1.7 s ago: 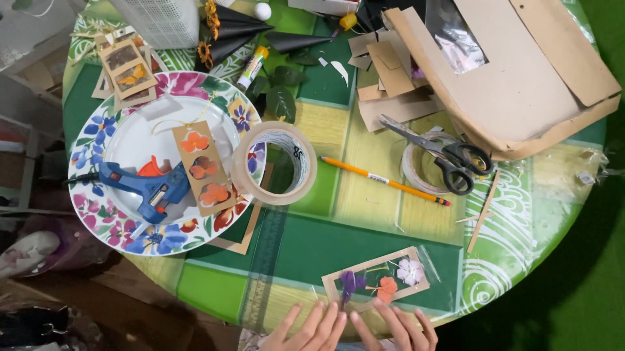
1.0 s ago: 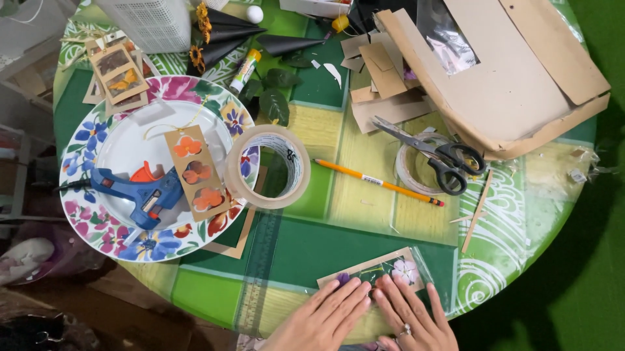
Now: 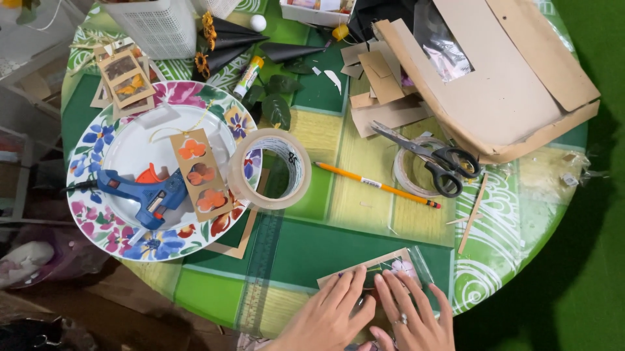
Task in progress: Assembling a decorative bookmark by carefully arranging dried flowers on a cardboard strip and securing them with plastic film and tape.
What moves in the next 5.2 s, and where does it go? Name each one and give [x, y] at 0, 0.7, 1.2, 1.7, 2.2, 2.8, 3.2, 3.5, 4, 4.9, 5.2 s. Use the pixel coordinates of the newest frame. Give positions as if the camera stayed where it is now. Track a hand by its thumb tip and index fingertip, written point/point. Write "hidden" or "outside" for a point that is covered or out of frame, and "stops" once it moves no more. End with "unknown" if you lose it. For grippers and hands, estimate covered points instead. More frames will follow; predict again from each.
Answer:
left hand: [371, 324]/[368, 297] [361, 311]/[368, 297] [361, 328]/[372, 290] [349, 337]/[364, 298] [351, 337]/[364, 296] [330, 325]/[356, 301] [318, 346]/[326, 321] [321, 342]/[331, 318] [318, 350]/[324, 321] [306, 318]/[314, 304] [304, 314]/[306, 312]
right hand: [370, 323]/[377, 276] [380, 300]/[372, 262] [391, 289]/[386, 255] [377, 333]/[376, 284] [411, 331]/[406, 292] [403, 320]/[395, 286] [401, 330]/[395, 302] [368, 308]/[383, 293] [378, 338]/[370, 303] [462, 259]/[462, 235] [484, 206]/[477, 188]

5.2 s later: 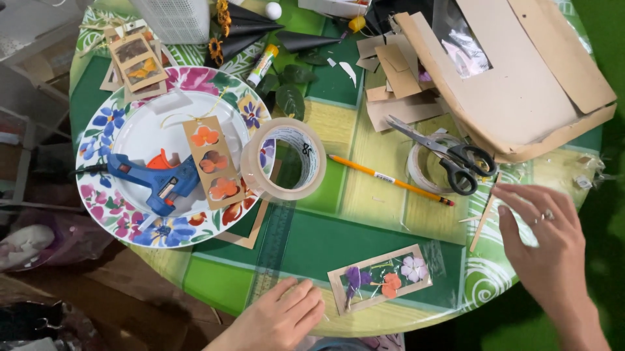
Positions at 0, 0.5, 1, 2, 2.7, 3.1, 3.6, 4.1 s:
cardboard frame bookmark with purple, orange and pink flowers: [379, 279] [379, 279] [389, 277] [383, 287] [393, 290] stops
black-handled scissors: [441, 149] [441, 152] [548, 250] [472, 268] [504, 273] [513, 265] [508, 258] [541, 270]
left hand: [314, 308]/[315, 306] [344, 308]/[347, 292] [406, 258]/[406, 250] [405, 264]/[414, 246] [438, 289]/[434, 287] [438, 294]/[433, 291] [435, 288]/[435, 284] [436, 284]/[434, 281]
right hand: [499, 207]/[493, 189] [460, 181]/[467, 156] [528, 293]/[517, 265] [443, 272]/[456, 270] [460, 281]/[470, 274] [459, 280]/[474, 273] [457, 275]/[470, 266] [492, 322]/[490, 272]

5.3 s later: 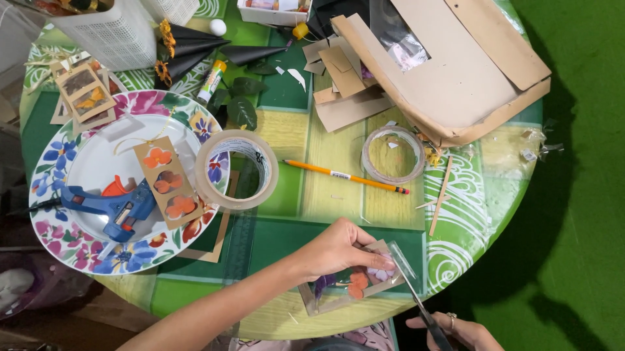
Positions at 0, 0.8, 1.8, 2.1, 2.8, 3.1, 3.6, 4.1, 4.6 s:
black-handled scissors: [421, 306] [418, 302] [414, 297] [413, 295] [414, 297] [447, 271] [409, 234] [411, 275] [400, 288]
left hand: [392, 268]/[393, 267] [391, 266]/[392, 265] [390, 258]/[392, 264] [389, 257]/[394, 261] [387, 257]/[376, 270] [382, 259]/[390, 261] [383, 261]/[387, 265] [382, 260]/[388, 263] [382, 262]/[382, 271]
right hand: [428, 345]/[408, 321] [423, 349]/[408, 322] [417, 342]/[401, 315] [415, 335]/[400, 313] [420, 337]/[400, 321] [447, 309]/[423, 295] [428, 265]/[426, 242] [423, 326]/[398, 277] [405, 333]/[384, 288]

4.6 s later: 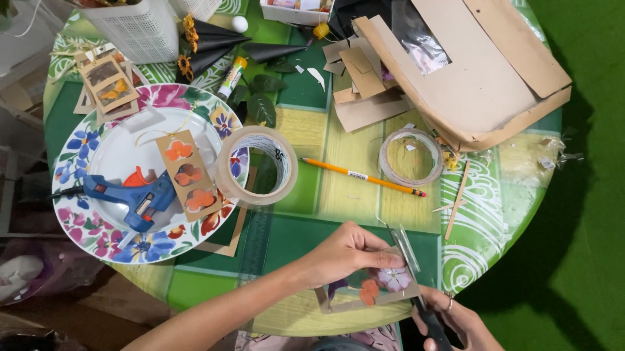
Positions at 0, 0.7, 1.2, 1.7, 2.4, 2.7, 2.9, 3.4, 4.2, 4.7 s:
cardboard frame bookmark with purple, orange and pink flowers: [364, 286] [363, 286] [364, 287] [364, 287] [341, 313] [337, 317] [345, 262] [356, 262] [358, 272] [367, 279]
black-handled scissors: [418, 290] [418, 292] [427, 244] [405, 250] [411, 267] stops
left hand: [401, 262]/[400, 272] [400, 264]/[398, 274] [396, 265]/[404, 265] [399, 263]/[403, 269] [358, 295]/[368, 295] [341, 266]/[354, 268] [340, 215]/[350, 205] [363, 229]/[382, 217] [384, 249]/[397, 244] [366, 241]/[387, 228]
right hand: [422, 334]/[399, 289] [426, 335]/[408, 295] [447, 282]/[438, 247] [422, 291]/[412, 260] [376, 297]/[365, 282] [392, 300]/[373, 285] [410, 301]/[377, 260] [373, 292]/[370, 288] [376, 297]/[372, 296] [388, 300]/[384, 298]

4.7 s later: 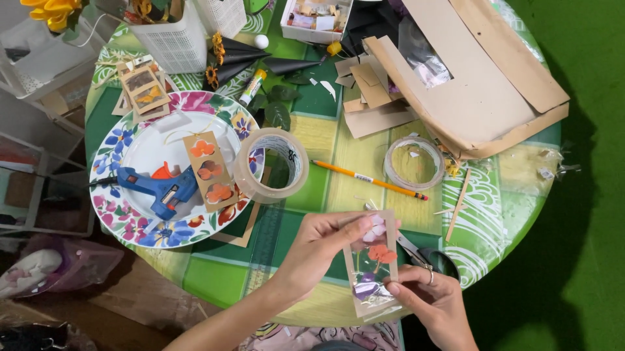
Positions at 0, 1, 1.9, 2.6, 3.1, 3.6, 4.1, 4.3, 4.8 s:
cardboard frame bookmark with purple, orange and pink flowers: [371, 263] [404, 284] [412, 255] [393, 237] [391, 240] [391, 244] [360, 291] [361, 309] [353, 330]
left hand: [370, 221]/[389, 214] [363, 298]/[379, 276] [363, 267]/[372, 257] [348, 221]/[354, 209] [348, 221]/[355, 223] [346, 230]/[354, 226] [384, 285]/[343, 281] [386, 296]/[380, 309] [387, 326]/[391, 322]
right hand: [390, 288]/[387, 287] [449, 281]/[452, 283] [448, 236]/[437, 214] [456, 259]/[436, 236] [449, 261]/[435, 252] [439, 255]/[440, 250] [389, 284]/[380, 270] [401, 294]/[396, 294] [419, 324]/[409, 300]

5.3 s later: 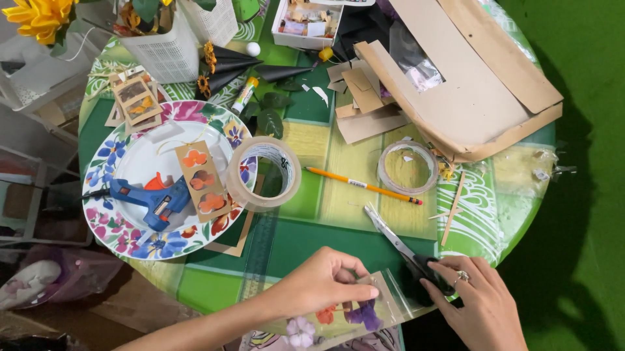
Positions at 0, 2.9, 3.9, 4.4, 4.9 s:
black-handled scissors: [408, 254] hidden hidden hidden [409, 320]
left hand: [378, 294]/[370, 298] [382, 282]/[368, 299] [381, 280]/[370, 296] [383, 280]/[370, 296] [387, 287]/[375, 300]

